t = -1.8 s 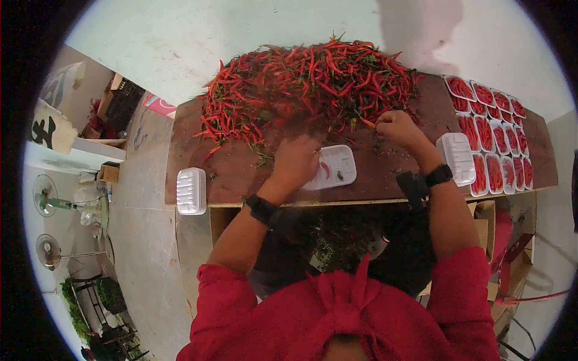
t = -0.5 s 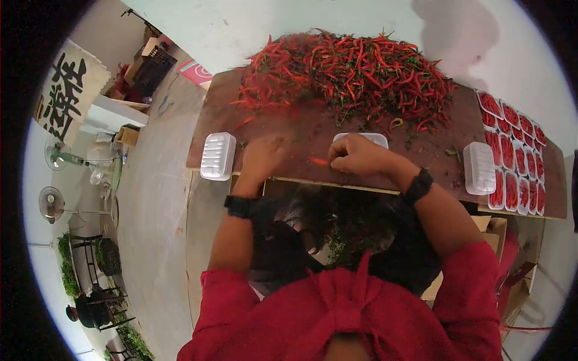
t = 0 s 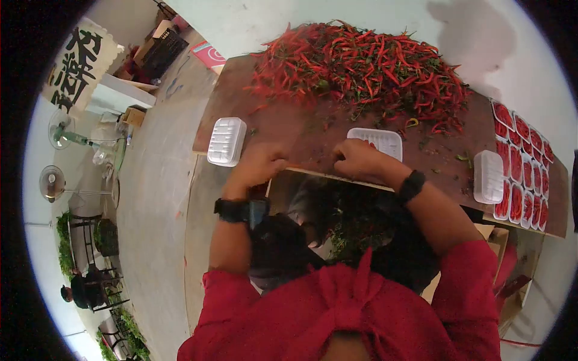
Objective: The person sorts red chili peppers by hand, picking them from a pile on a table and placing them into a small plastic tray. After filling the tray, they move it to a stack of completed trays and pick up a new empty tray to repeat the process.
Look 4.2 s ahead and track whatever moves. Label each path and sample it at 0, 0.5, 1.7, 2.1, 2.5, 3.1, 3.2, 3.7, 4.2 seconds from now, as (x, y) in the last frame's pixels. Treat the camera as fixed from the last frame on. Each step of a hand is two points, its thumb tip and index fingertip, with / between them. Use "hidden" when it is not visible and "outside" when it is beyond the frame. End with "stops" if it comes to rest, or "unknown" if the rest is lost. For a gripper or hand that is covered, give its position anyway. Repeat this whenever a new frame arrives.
small red chili pepper: hidden hidden hidden (320, 115) (353, 149) (361, 147) (361, 148) (361, 146) (355, 149)
left hand: (287, 164)/(284, 159) (284, 143)/(280, 139) (344, 107)/(349, 97) (316, 117)/(314, 107) (345, 150)/(345, 141) (351, 146)/(351, 142) (353, 146)/(352, 142) (351, 141)/(352, 140) (346, 146)/(347, 144)
right hand: (337, 167)/(332, 164) (352, 178)/(354, 175) (376, 168)/(374, 164) (371, 151)/(368, 151) (362, 154)/(362, 147) (371, 156)/(371, 149) (370, 154)/(370, 150) (369, 151)/(369, 148) (363, 155)/(363, 153)

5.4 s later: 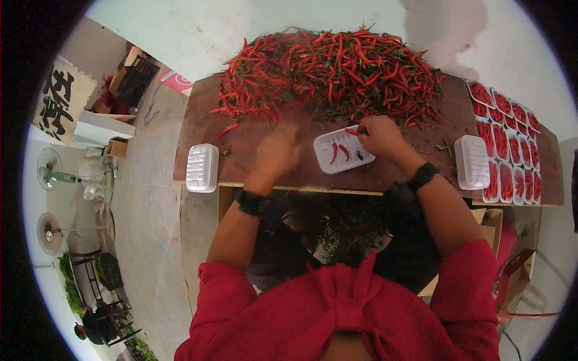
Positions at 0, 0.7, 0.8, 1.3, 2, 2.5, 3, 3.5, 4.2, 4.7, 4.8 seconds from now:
small red chili pepper: (353, 132) (346, 143) (346, 143) (346, 143) (330, 136) (338, 135) (348, 143) stops
left hand: (301, 144)/(296, 131) (316, 151)/(315, 140) (316, 151)/(316, 141) (316, 151)/(316, 139) (321, 139)/(317, 133) (318, 139)/(316, 136) (313, 142)/(307, 137) (317, 148)/(313, 140) (316, 146)/(314, 137) (317, 114)/(321, 104) (323, 112)/(327, 101)
right hand: (358, 135)/(361, 132) (356, 148)/(356, 143) (356, 148)/(356, 144) (354, 151)/(356, 143) (344, 140)/(343, 132) (348, 143)/(343, 131) (361, 150)/(356, 142) (355, 148)/(354, 142) (341, 146)/(354, 143) (362, 138)/(363, 130) (364, 138)/(365, 131)

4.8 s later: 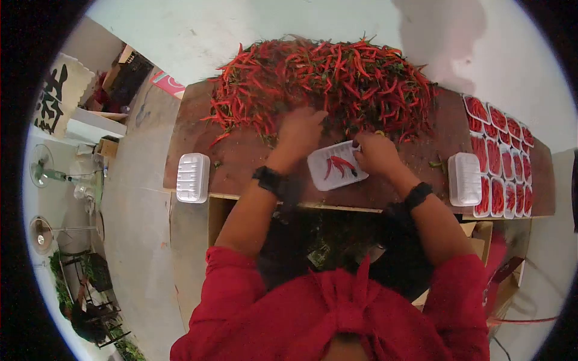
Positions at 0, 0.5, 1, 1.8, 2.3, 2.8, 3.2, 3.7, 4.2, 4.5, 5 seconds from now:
slender red chili pepper: hidden hidden (312, 134) (318, 141) (322, 146) (328, 149) (332, 164) (339, 162) stops
left hand: (318, 126)/(323, 114) (316, 124)/(317, 115) (302, 145)/(305, 132) (294, 158)/(293, 149) (305, 150)/(305, 139) (319, 146)/(319, 140) (326, 148)/(326, 139) (318, 154)/(320, 149) (323, 161)/(321, 155) stops
right hand: (359, 155)/(360, 147) (353, 148)/(353, 139) (331, 140)/(326, 129) (314, 170)/(318, 167) (333, 153)/(331, 157) (337, 156)/(333, 156) (335, 162)/(337, 165) (349, 163)/(355, 162) stops

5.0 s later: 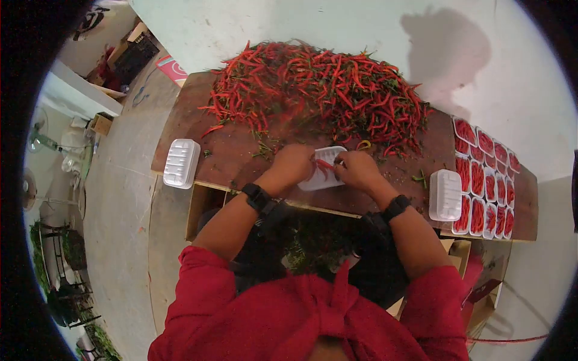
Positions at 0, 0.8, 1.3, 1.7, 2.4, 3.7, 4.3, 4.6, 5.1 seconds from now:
left hand: (310, 165)/(308, 159) (265, 130)/(266, 125) (260, 140)/(257, 136) (255, 133)/(249, 130) (252, 133)/(250, 128) (300, 151)/(296, 148) (281, 137)/(280, 127) (308, 154)/(304, 152) (314, 152)/(304, 149)
right hand: (337, 168)/(341, 165) (341, 164)/(344, 162) (339, 164)/(343, 162) (337, 166)/(341, 162) (326, 167)/(332, 164) (310, 162)/(315, 165) (321, 162)/(326, 159) stops

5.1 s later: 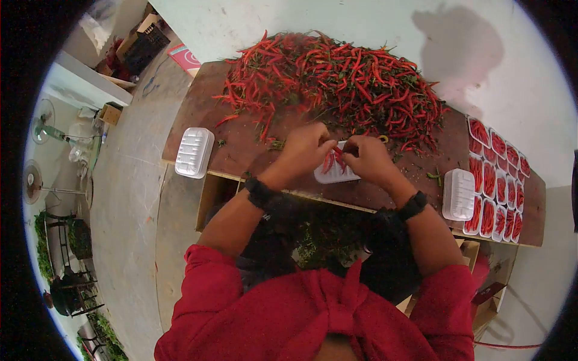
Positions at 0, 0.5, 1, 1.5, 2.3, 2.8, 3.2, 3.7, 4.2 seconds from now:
left hand: (334, 144)/(323, 141) (325, 145)/(314, 142) (322, 147)/(312, 141) (319, 151)/(316, 152) (323, 159)/(323, 152) (323, 156)/(319, 152) (300, 128)/(298, 122) (266, 129)/(262, 123) (265, 125)/(266, 122)
right hand: (345, 157)/(348, 150) (359, 155)/(363, 151) (353, 153)/(356, 151) (349, 152)/(347, 141) (350, 152)/(351, 149) (349, 151)/(348, 146) (358, 146)/(359, 142) (363, 149)/(364, 146) (359, 152)/(361, 149)

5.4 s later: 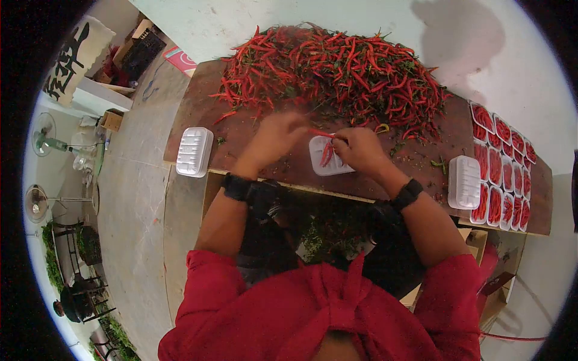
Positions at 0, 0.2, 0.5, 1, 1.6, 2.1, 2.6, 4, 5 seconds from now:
long red chili pepper: (322, 134) (322, 132) (322, 129) (327, 131) (323, 131) (324, 125) (323, 125) (341, 143) (341, 143)
left hand: (304, 130)/(303, 126) (304, 131)/(303, 125) (303, 128)/(303, 122) (285, 120)/(279, 120) (306, 133)/(304, 131) (297, 119)/(298, 117) (312, 125)/(314, 117) (332, 142)/(332, 130) (328, 148)/(329, 138)
right hand: (335, 144)/(337, 143) (337, 140)/(339, 139) (338, 137)/(341, 135) (341, 135)/(343, 131) (338, 135)/(337, 128) (340, 133)/(338, 127) (333, 139)/(329, 144) (356, 143)/(356, 141) (354, 146)/(355, 143)

